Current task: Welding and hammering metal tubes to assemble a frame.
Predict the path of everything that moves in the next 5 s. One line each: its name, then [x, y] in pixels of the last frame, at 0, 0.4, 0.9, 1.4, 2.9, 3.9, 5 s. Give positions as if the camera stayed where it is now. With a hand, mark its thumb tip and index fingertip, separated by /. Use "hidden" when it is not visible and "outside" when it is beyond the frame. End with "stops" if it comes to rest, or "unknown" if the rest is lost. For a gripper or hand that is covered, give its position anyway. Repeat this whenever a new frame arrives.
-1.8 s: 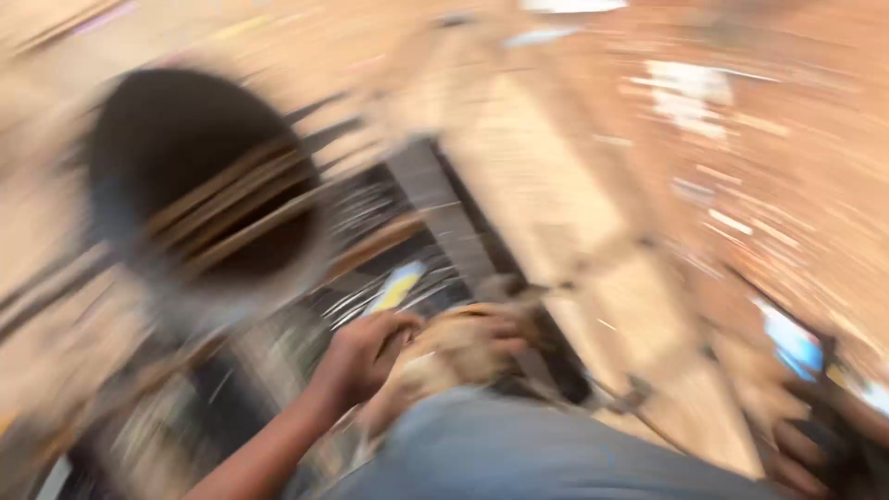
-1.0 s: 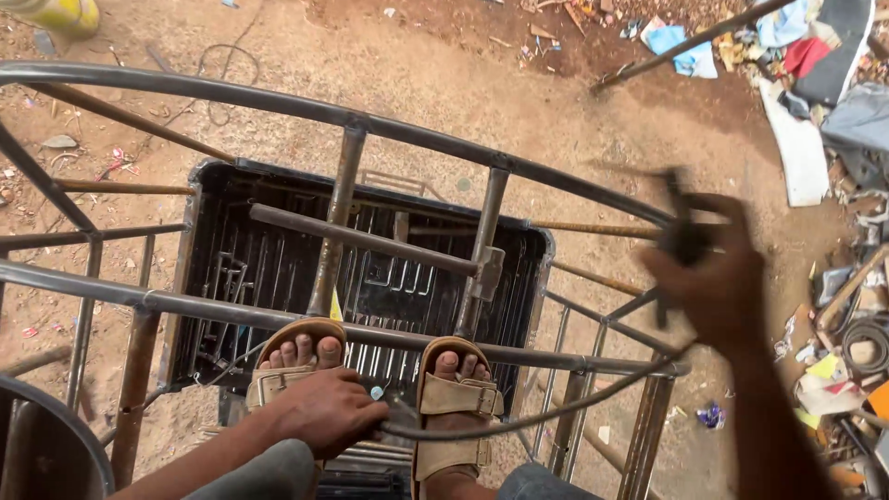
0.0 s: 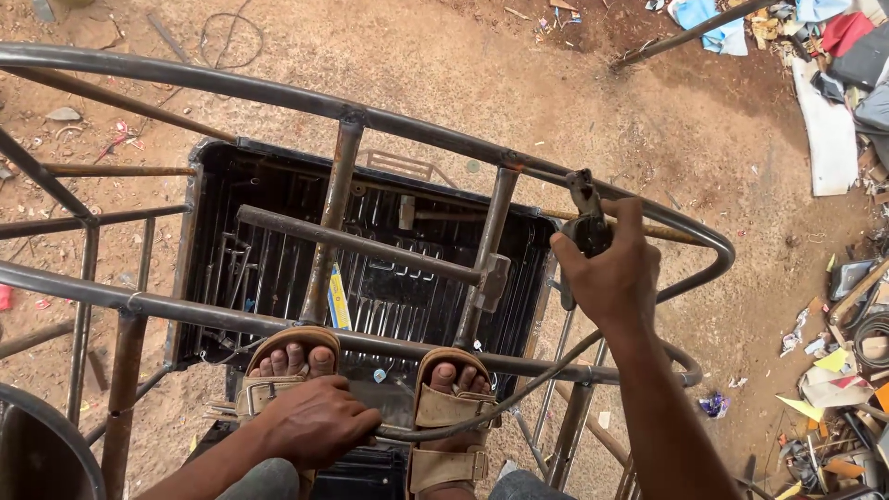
black welding electrode holder: [589, 229] [588, 233] [602, 226] [576, 214] [579, 199] [587, 215] [585, 205]
black welding cable: [511, 400] [512, 402] [513, 323] [503, 312] stops
left hand: [370, 434]/[353, 431] [367, 438]/[355, 430] [398, 296]/[392, 290] [396, 290]/[392, 279] [393, 291]/[390, 280] [393, 289]/[387, 282] [385, 294]/[387, 277]
right hand: [563, 236]/[600, 215] [560, 241]/[596, 220] [572, 231]/[615, 206] [549, 229]/[587, 195] [553, 213]/[587, 188] stops

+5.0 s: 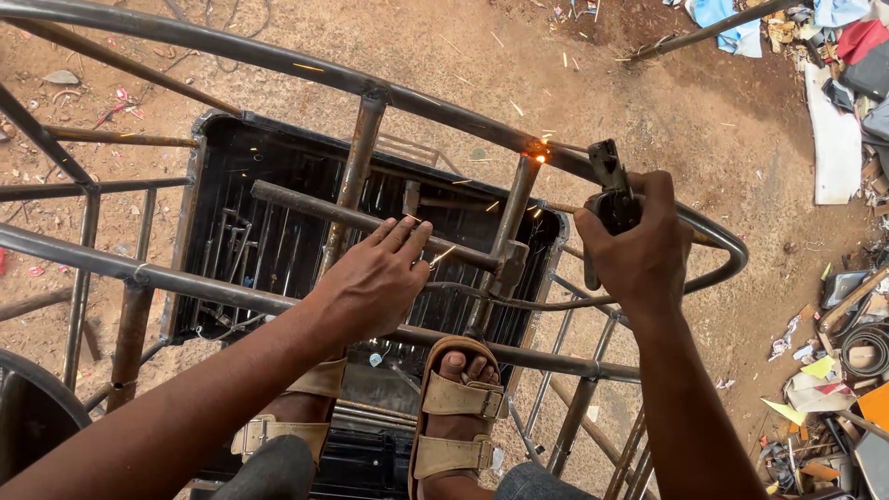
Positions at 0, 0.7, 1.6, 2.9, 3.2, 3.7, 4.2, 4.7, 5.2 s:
black welding electrode holder: [614, 204] [592, 200] [589, 194] [599, 204] [605, 200] [598, 203] [607, 195] [585, 195] [580, 193]
right hand: [583, 212]/[624, 189] [567, 213]/[600, 180] [561, 209]/[592, 179] [573, 215]/[612, 183] [575, 210]/[616, 185] [571, 213]/[611, 184] [580, 203]/[622, 181] [560, 208]/[599, 180] [554, 206]/[589, 177]

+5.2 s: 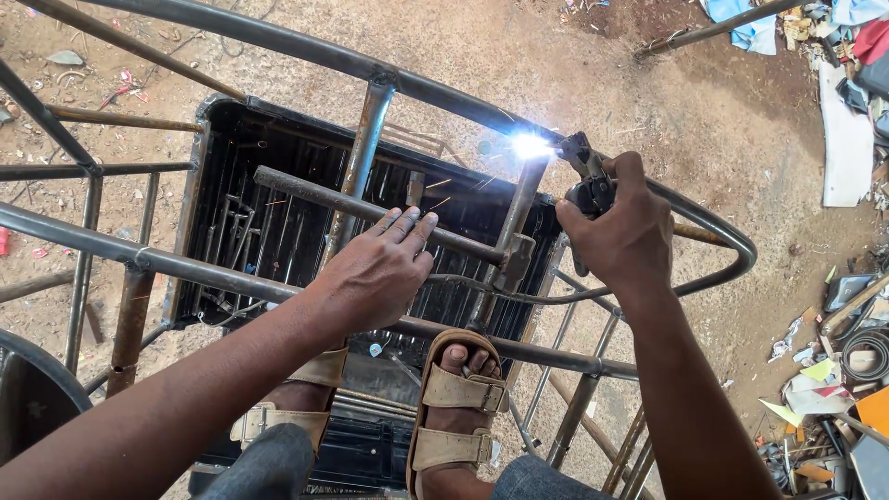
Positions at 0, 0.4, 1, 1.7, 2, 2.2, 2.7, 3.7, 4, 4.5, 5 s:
black welding electrode holder: [592, 192] [598, 190] [591, 187] [604, 203] [602, 204] [603, 203] [604, 204] hidden hidden [673, 252] [606, 193]
black welding cable: [520, 297] [520, 297] [519, 297] [520, 298] [520, 298] [521, 298] [521, 297] [659, 338] [646, 355] [528, 302] [510, 287]
left hand: [403, 273]/[403, 261] [404, 274]/[398, 267] [407, 271]/[402, 264] [405, 277]/[399, 268] [404, 278]/[401, 265] [404, 279]/[404, 261] [404, 275]/[403, 262] [402, 274]/[410, 260] [423, 291]/[411, 281] [398, 293]/[382, 289] [398, 283]/[385, 278]
right hand: [564, 204]/[602, 175] [571, 201]/[609, 176] [564, 201]/[601, 170] [575, 214]/[615, 187] stops

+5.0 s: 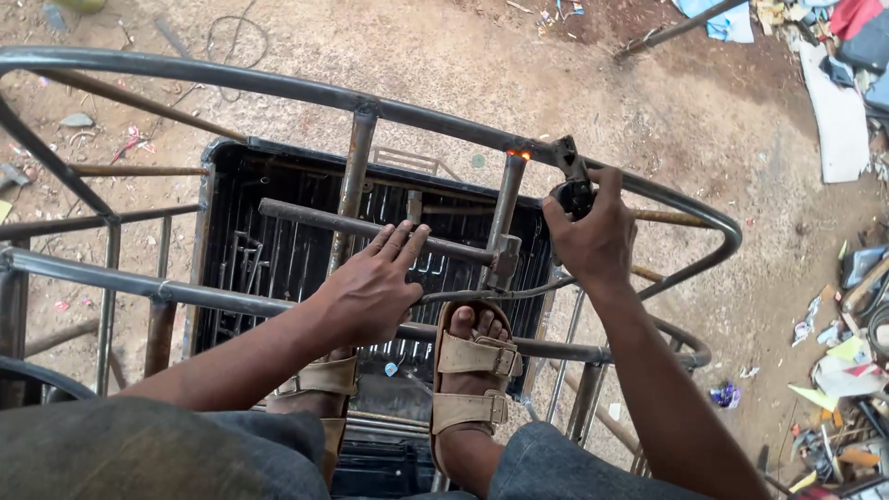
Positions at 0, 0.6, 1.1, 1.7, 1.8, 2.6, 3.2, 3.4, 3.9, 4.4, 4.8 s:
black welding electrode holder: [574, 194] [560, 191] [573, 184] [564, 183] [565, 183] [565, 179] [561, 181] [562, 180] [569, 189] stops
right hand: [548, 203]/[583, 181] [537, 202]/[569, 180] [549, 191]/[576, 173] [543, 193]/[574, 174] [542, 193]/[574, 174] [544, 189]/[575, 171] [539, 190]/[569, 169] [540, 192]/[569, 169] [549, 201]/[585, 179] stops

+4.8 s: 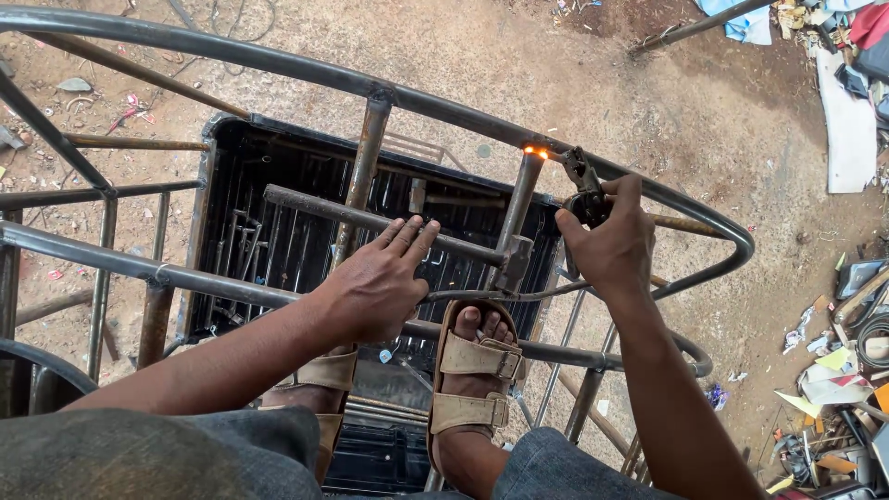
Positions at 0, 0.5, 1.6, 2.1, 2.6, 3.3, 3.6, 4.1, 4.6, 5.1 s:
black welding electrode holder: [586, 203] [589, 199] [585, 191] [577, 192] [591, 190] [587, 195] [590, 194] [590, 195] [586, 194] [602, 183]
right hand: [562, 212]/[604, 191] [563, 211]/[602, 190] [560, 199]/[599, 179] [556, 201]/[592, 182] [568, 198]/[605, 179] [563, 207]/[600, 186] [568, 204]/[607, 184] [562, 209]/[599, 184] [564, 205]/[601, 186] [582, 191]/[622, 177]

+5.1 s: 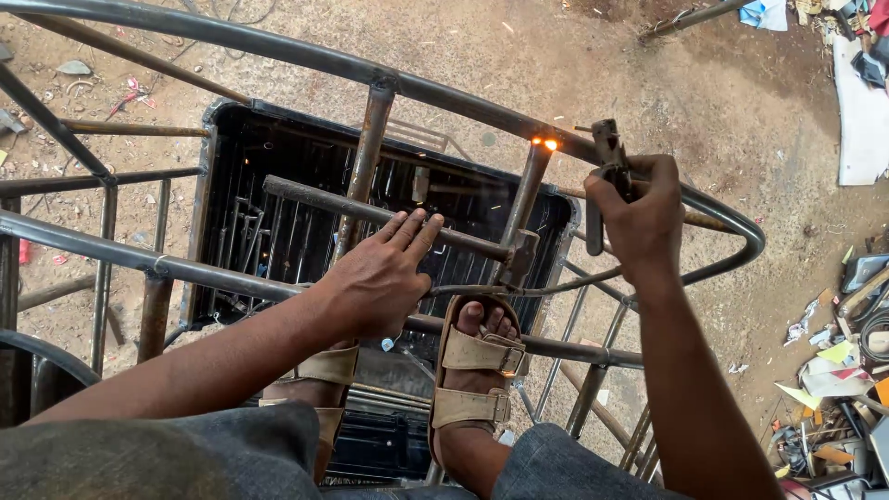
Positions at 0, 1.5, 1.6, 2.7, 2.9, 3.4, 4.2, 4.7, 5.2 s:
black welding electrode holder: [610, 178] [592, 177] [591, 178] [585, 177] [582, 179] [576, 181] [591, 179] [591, 183] [602, 182]
right hand: [589, 186]/[630, 172] [564, 191]/[597, 168] [568, 191]/[611, 167] [563, 192]/[603, 172] [561, 195]/[599, 174] [556, 198]/[588, 178] [570, 190]/[607, 175] [569, 199]/[603, 183] [581, 194]/[621, 181]

